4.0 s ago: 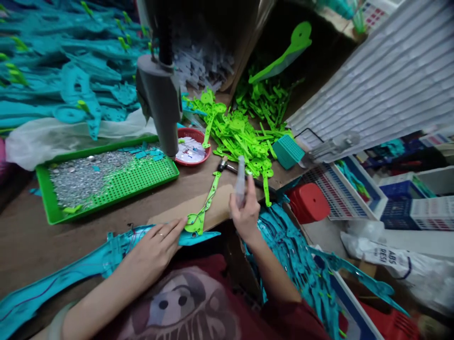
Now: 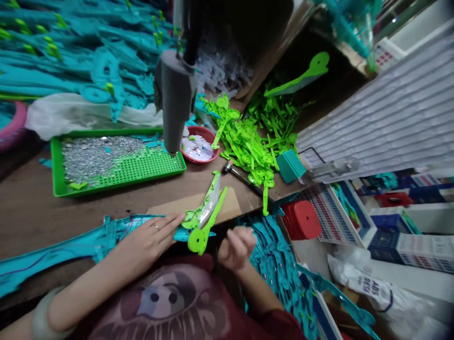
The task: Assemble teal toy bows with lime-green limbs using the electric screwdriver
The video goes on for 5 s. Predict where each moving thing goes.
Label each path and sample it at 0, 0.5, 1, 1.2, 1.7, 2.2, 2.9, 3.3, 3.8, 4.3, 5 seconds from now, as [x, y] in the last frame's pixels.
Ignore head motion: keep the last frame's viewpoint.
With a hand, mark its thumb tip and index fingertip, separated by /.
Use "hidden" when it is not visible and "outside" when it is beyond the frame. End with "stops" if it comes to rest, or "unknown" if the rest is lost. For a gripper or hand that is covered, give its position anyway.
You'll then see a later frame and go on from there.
translucent plastic blade insert: [211, 201] [211, 201] [211, 201] [211, 201] [211, 201] [211, 201] [211, 201] [211, 201] [211, 201] [203, 211] [203, 203]
lime-green limb cover half: [210, 223] [240, 212] [239, 186] [237, 189] [205, 199] [197, 200] [196, 204] [198, 199] [196, 200] [194, 205] [194, 198]
teal bow half with wiring: [113, 236] [111, 241] [98, 241] [100, 241] [97, 241] [97, 240] [98, 242] [98, 241] [97, 242] [93, 250] [79, 235]
left hand: [168, 238]/[180, 233] [166, 239]/[180, 231] [152, 243]/[172, 233] [157, 242]/[170, 235] [157, 241]/[169, 234] [155, 240]/[171, 229] [154, 245]/[172, 235] [158, 243]/[172, 236] [159, 247]/[177, 238] [150, 258]/[171, 245] [182, 220]/[186, 208]
right hand: [217, 231]/[222, 217] [230, 234]/[227, 221] [227, 210]/[225, 193] [227, 212]/[223, 196] [202, 234]/[196, 208] [186, 237]/[182, 215] [202, 243]/[194, 225] [199, 233]/[184, 232] [196, 234]/[187, 239] [208, 175]/[211, 177] [213, 175]/[217, 176]

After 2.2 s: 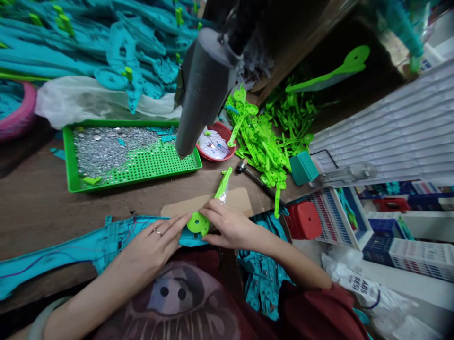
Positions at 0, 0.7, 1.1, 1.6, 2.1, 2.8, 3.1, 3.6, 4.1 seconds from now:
translucent plastic blade insert: [223, 194] [223, 194] [223, 194] [223, 194] [219, 212] [221, 205] [223, 204] [220, 209] [208, 216]
lime-green limb cover half: [214, 201] [214, 206] [216, 201] [213, 201] [213, 208] [215, 201] [219, 197] [217, 202] [191, 205]
gray electric screwdriver: [204, 90] [204, 90] [204, 90] [204, 90] [204, 90] [204, 90] [204, 90] [204, 90] [201, 101]
teal bow half with wiring: [115, 240] [115, 241] [115, 240] [114, 241] [111, 250] [97, 234] stops
left hand: [172, 241]/[186, 229] [171, 246]/[186, 235] [174, 243]/[186, 236] [174, 247]/[191, 239] [167, 259]/[186, 245] [200, 222]/[202, 208] [213, 211]/[212, 208] [213, 215]/[214, 208] [164, 163]/[163, 157]
right hand: [202, 239]/[197, 215] [222, 248]/[217, 232] [215, 235]/[200, 233] [211, 235]/[202, 239] [226, 176]/[226, 177] [231, 175]/[234, 177] [234, 178]/[234, 178] [237, 176]/[238, 173] [148, 118]/[150, 99]

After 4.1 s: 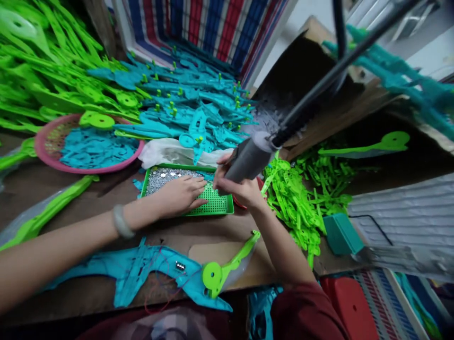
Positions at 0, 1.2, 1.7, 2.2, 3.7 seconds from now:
lime-green limb cover half: [233, 263] hidden hidden [228, 256] [232, 248]
gray electric screwdriver: [247, 161] [335, 203] [310, 227] [312, 224] [295, 264]
teal bow half with wiring: [138, 264] hidden hidden [124, 267] [138, 262]
right hand: [214, 180]/[217, 164] [299, 194]/[300, 187] [282, 222]/[286, 217] [279, 220]/[279, 207] [258, 266]/[257, 246]

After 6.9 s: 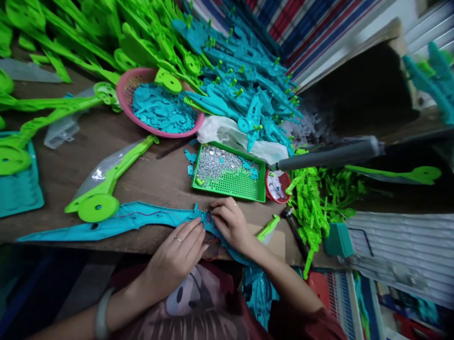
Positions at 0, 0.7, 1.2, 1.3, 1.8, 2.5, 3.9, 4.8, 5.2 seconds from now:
teal bow half with wiring: [195, 218] [200, 219] [206, 224] [207, 227] [208, 225] [208, 229] [206, 224] [197, 220] [196, 220]
left hand: [205, 244]/[207, 232] [198, 227]/[203, 230] [202, 231]/[203, 233] [206, 239]/[216, 233] [213, 229]/[216, 230] [213, 232]/[226, 231] [206, 228]/[209, 229] [207, 239]/[213, 236] [216, 237]/[212, 239]
right hand: [215, 217]/[212, 220] [204, 259]/[215, 234] [232, 251]/[230, 243] [222, 255]/[219, 249] [227, 250]/[222, 251] [224, 247]/[216, 248] [222, 246]/[218, 243] [230, 245]/[223, 242] [236, 240]/[229, 240]

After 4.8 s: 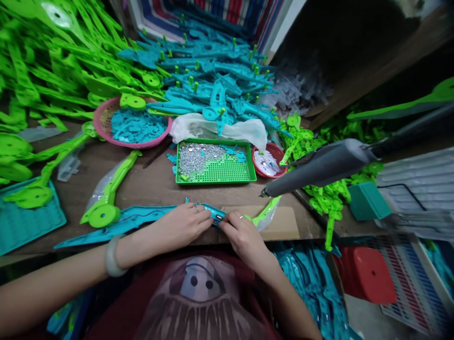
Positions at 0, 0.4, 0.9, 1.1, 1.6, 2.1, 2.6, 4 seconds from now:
left hand: [202, 227]/[208, 224] [209, 223]/[207, 226] [214, 228]/[218, 228] [214, 226]/[214, 228] [211, 225]/[209, 228] [208, 227]/[218, 222] [207, 223]/[215, 221] [212, 222]/[208, 227]
right hand: [223, 227]/[218, 227] [228, 223]/[224, 224] [230, 227]/[223, 231] [231, 224]/[226, 228] [219, 207]/[218, 214] [209, 208]/[207, 214] [228, 216]/[225, 218] [231, 232]/[228, 226]

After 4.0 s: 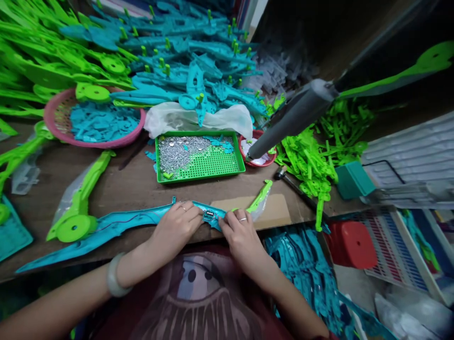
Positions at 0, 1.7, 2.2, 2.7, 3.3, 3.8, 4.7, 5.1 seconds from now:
teal bow half with wiring: [175, 211] hidden [177, 211] [177, 211] [177, 211] [184, 212] [142, 228] [142, 230]
teal bow cover half: hidden outside hidden [157, 203] [175, 190] [175, 183] [172, 215] [174, 215]
left hand: [202, 220]/[198, 225] outside outside/[50, 14] [199, 219]/[210, 199] [90, 285]/[105, 266] [77, 243]/[109, 239] [61, 289]/[49, 272] [51, 291]/[32, 276]

